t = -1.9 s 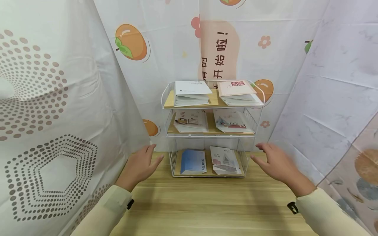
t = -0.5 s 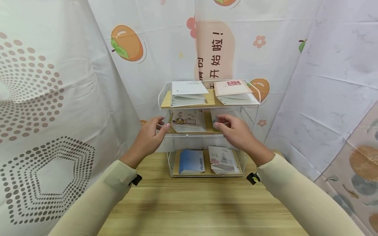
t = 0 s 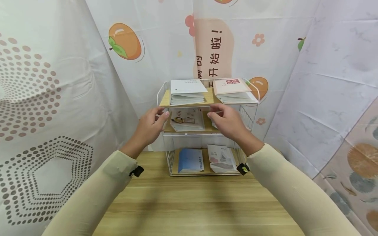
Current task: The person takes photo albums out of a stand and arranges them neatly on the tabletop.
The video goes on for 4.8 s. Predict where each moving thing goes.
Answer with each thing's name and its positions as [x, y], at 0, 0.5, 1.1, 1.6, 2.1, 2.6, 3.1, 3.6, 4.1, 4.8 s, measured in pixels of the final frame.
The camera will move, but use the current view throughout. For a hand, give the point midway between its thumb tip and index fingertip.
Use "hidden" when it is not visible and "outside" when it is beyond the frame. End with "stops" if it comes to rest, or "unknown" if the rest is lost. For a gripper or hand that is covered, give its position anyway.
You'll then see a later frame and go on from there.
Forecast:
white photo album: [188, 90] [188, 90] [188, 90] [189, 90] [188, 91] [187, 92] [185, 96] [185, 99] [185, 100] [184, 103]
left hand: [165, 110] [166, 100] [167, 94] [168, 94] [166, 96] [162, 98] [159, 101] [161, 103] [161, 107] [161, 112]
right hand: [208, 109] [206, 100] [204, 97] [203, 100] [203, 101] [203, 103] [203, 101] [201, 105] [200, 109] [199, 114]

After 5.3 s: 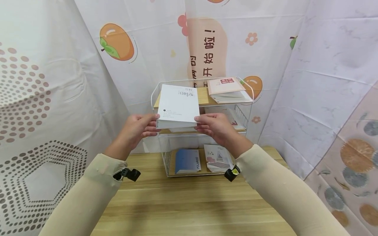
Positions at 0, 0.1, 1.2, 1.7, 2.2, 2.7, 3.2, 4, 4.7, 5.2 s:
white photo album: [178, 106] [179, 105] [178, 114] [176, 121] [173, 128] [171, 139] [168, 152] [162, 169] [156, 182] [154, 188]
left hand: [156, 118] [156, 119] [154, 130] [152, 137] [150, 146] [148, 157] [146, 168] [141, 186] [134, 198] [132, 206]
right hand: [194, 118] [194, 119] [194, 130] [191, 138] [188, 146] [185, 158] [182, 169] [174, 184] [166, 197] [164, 205]

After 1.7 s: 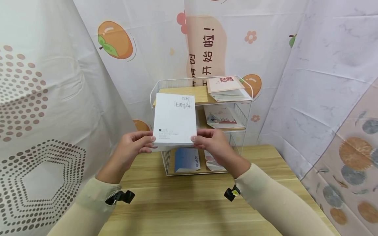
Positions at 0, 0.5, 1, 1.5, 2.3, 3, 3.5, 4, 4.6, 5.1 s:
white photo album: [175, 119] [172, 127] [171, 138] [167, 151] [162, 167] [156, 180] [154, 186] [152, 189] [146, 191] [139, 192]
left hand: [151, 135] [149, 145] [147, 156] [145, 167] [140, 185] [133, 198] [131, 205] [128, 208] [122, 209] [113, 213]
right hand: [191, 136] [187, 145] [184, 156] [181, 168] [173, 183] [166, 196] [163, 204] [161, 208] [171, 207] [177, 206]

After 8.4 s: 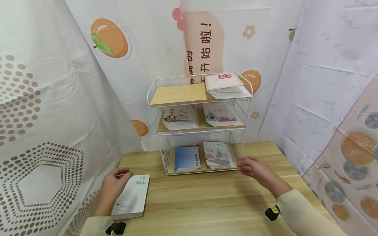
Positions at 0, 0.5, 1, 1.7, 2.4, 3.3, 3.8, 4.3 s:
left hand: [128, 171] [148, 157] [162, 148] [171, 134] [184, 116] [201, 104] [203, 97] [206, 90]
right hand: [240, 162] [244, 149] [247, 134] [249, 121] [252, 104] [251, 94] [250, 92] [250, 90]

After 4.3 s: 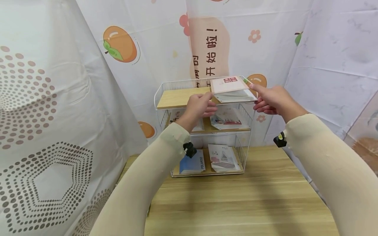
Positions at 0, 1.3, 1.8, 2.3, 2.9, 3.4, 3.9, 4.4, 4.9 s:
pink photo album with red characters: [231, 88] [233, 91] [233, 94] [232, 96] [232, 98] [230, 104] [226, 112] [218, 119] [207, 130]
left hand: [212, 93] [217, 91] [215, 92] [218, 98] [218, 104] [214, 111] [210, 122] [201, 132] [191, 144]
right hand: [255, 93] [256, 98] [256, 101] [255, 101] [251, 107] [249, 114] [246, 124] [235, 133] [225, 144]

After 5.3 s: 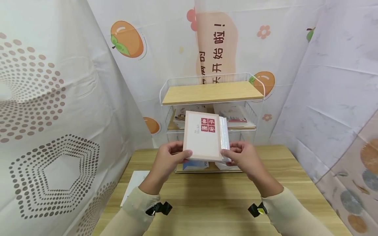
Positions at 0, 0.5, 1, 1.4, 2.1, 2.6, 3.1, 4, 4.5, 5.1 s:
pink photo album with red characters: [205, 136] [196, 148] [190, 160] [182, 171] [178, 180] [175, 184] [173, 187] [171, 189] stops
left hand: [189, 149] [180, 162] [173, 174] [166, 184] [161, 192] [158, 196] [156, 199] [154, 202] stops
right hand: [222, 150] [213, 162] [204, 172] [197, 182] [191, 191] [188, 195] [184, 201] stops

